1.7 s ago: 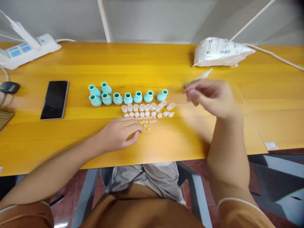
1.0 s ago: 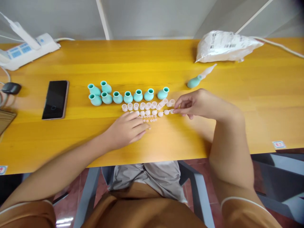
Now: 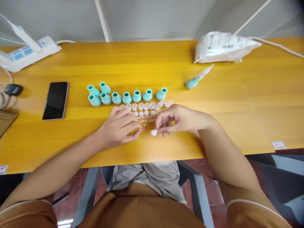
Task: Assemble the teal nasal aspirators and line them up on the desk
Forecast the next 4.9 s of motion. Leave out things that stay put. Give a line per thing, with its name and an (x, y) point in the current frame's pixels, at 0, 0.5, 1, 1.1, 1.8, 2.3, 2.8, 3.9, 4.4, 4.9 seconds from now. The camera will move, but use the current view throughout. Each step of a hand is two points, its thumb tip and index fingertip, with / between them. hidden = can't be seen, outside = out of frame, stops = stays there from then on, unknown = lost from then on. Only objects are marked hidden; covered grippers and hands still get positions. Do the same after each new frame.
white cone nozzle tip: (154, 132) (142, 126) (140, 125) (140, 125) (140, 120) (140, 119) (140, 118) (142, 112) (142, 113) (140, 117)
tiny translucent valve: (142, 128) (136, 125) (136, 125) (136, 124) hidden hidden hidden hidden hidden hidden
left hand: (139, 126)/(139, 129) (137, 124)/(135, 122) (139, 126)/(137, 123) (139, 125)/(136, 123) (136, 121)/(139, 120) (137, 119)/(138, 118) (135, 120)/(139, 117) (134, 120)/(142, 114) (135, 122)/(142, 117) (134, 119)/(140, 117)
right hand: (159, 137)/(159, 132) (146, 129)/(147, 125) (143, 128)/(145, 124) (143, 127)/(145, 123) (142, 125)/(146, 120) (143, 123)/(147, 120) (142, 122)/(147, 120) (145, 117)/(149, 117) (145, 118)/(149, 118) (142, 122)/(147, 119)

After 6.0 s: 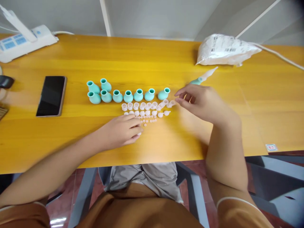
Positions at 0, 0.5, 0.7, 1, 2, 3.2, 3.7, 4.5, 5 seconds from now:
clear plastic tube: (171, 104) (170, 105) (169, 106) (168, 107) (143, 132) (139, 124) stops
left hand: (140, 132)/(138, 133) (139, 132)/(138, 132) (139, 133)/(138, 133) (140, 133)/(139, 134) (145, 135)/(145, 131) (144, 130)/(144, 124) (147, 135)/(142, 128) stops
right hand: (175, 100)/(175, 100) (171, 107)/(168, 104) (171, 110)/(167, 106) (172, 107)/(170, 109) (145, 135)/(144, 131) (151, 123)/(150, 123) (145, 130)/(143, 128) stops

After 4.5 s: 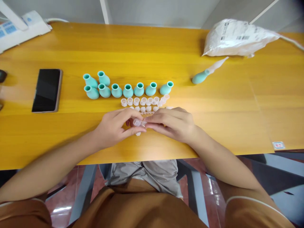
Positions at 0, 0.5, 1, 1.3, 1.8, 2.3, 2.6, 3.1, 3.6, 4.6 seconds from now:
white cone nozzle tip: (138, 134) (138, 134) (138, 134) (138, 134) (138, 134) (137, 133) (152, 115) (153, 108) (148, 112) (145, 118)
clear plastic tube: (139, 123) (139, 123) (139, 122) (137, 119) (136, 118) (135, 119) (131, 113) (131, 111) (135, 114) (135, 118)
left hand: (149, 132)/(141, 122) (149, 132)/(141, 123) (148, 130)/(139, 120) (145, 124)/(136, 115) (142, 122)/(143, 115) (142, 124)/(140, 116) (139, 119)/(138, 108) (139, 117)/(137, 108) (142, 119)/(136, 112) (142, 124)/(138, 119)
right hand: (146, 129)/(144, 123) (146, 129)/(145, 124) (147, 128)/(143, 122) (159, 113)/(154, 114) (148, 122)/(145, 125) (132, 135)/(135, 132) (148, 117)/(142, 115) (155, 110)/(155, 107) (151, 115)/(157, 114) (148, 120)/(152, 123)

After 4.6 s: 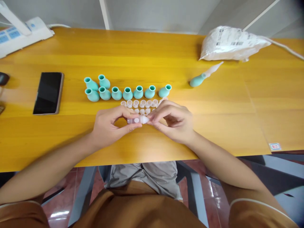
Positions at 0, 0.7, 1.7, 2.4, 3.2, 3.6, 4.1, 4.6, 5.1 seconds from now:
white cone nozzle tip: (144, 120) (141, 121) (130, 121) (130, 120) (126, 114) (124, 111) hidden hidden hidden
clear plastic tube: (134, 120) (130, 116) (133, 110) (134, 112) (138, 114) (135, 112) (136, 113) stops
teal rubber bulb: (165, 91) (165, 91) (164, 91) (187, 85) (155, 116) (152, 113) (151, 114) (151, 116) (151, 117)
left hand: (141, 126)/(137, 121) (140, 124)/(135, 116) (134, 110)/(132, 107) (134, 112)/(133, 110) (139, 114)/(137, 114) (138, 113)/(134, 112) (138, 112)/(132, 112) (139, 115)/(134, 115) (138, 116)/(135, 117)
right hand: (147, 122)/(151, 125) (161, 112)/(160, 114) (170, 91)/(163, 87) (189, 83)/(186, 76) (146, 128)/(150, 112) (147, 122)/(144, 107) (153, 118)/(150, 112) (147, 123)/(146, 111) (146, 125)/(145, 110)

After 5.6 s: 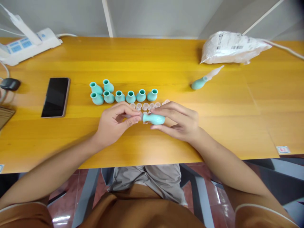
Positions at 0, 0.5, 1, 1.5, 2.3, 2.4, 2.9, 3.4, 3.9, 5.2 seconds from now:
white cone nozzle tip: hidden hidden hidden hidden (129, 118) (128, 117) hidden hidden (252, 59) (245, 69)
clear plastic tube: (140, 117) (140, 116) (138, 118) (140, 120) (138, 119) (138, 119) hidden hidden (244, 68) (236, 75)
teal rubber bulb: (154, 119) (155, 118) (155, 119) (154, 120) (153, 121) (154, 122) hidden outside (231, 77) (223, 82)
left hand: (143, 118)/(139, 119) (143, 119)/(140, 118) (143, 122)/(142, 121) (144, 126)/(142, 125) (144, 123)/(141, 118) (144, 124)/(138, 113) (141, 132)/(132, 103) (131, 116)/(133, 107) (132, 113)/(134, 109) (134, 115)/(135, 113)
right hand: (149, 130)/(148, 113) (149, 130)/(148, 113) (149, 131)/(147, 114) (152, 130)/(148, 116) (148, 133)/(147, 117) (149, 137)/(147, 119) (205, 91)/(183, 80) (283, 51)/(252, 45) (220, 78)/(220, 76) (276, 70)/(281, 51)

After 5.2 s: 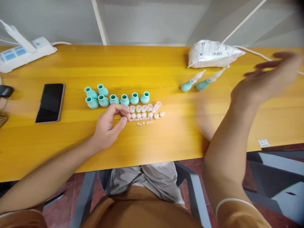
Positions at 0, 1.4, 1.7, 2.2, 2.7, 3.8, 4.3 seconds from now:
white cone nozzle tip: (162, 114) (163, 115) (160, 115) (145, 121) (143, 120) (140, 119) (139, 119)
tiny translucent valve: (138, 124) hidden (140, 127) (139, 123) (134, 117) (136, 120) (136, 120)
left hand: (127, 118)/(129, 115) (141, 126)/(141, 125) (138, 128)/(138, 128) (138, 124)/(138, 124) (137, 120)/(132, 118) (136, 121)/(135, 120) (136, 122)/(136, 120)
right hand: (250, 74)/(252, 58) (162, 116)/(164, 115) (162, 116)/(162, 113) (148, 124)/(147, 120) (146, 123)/(146, 120) (143, 123)/(144, 119) (141, 126)/(143, 120)

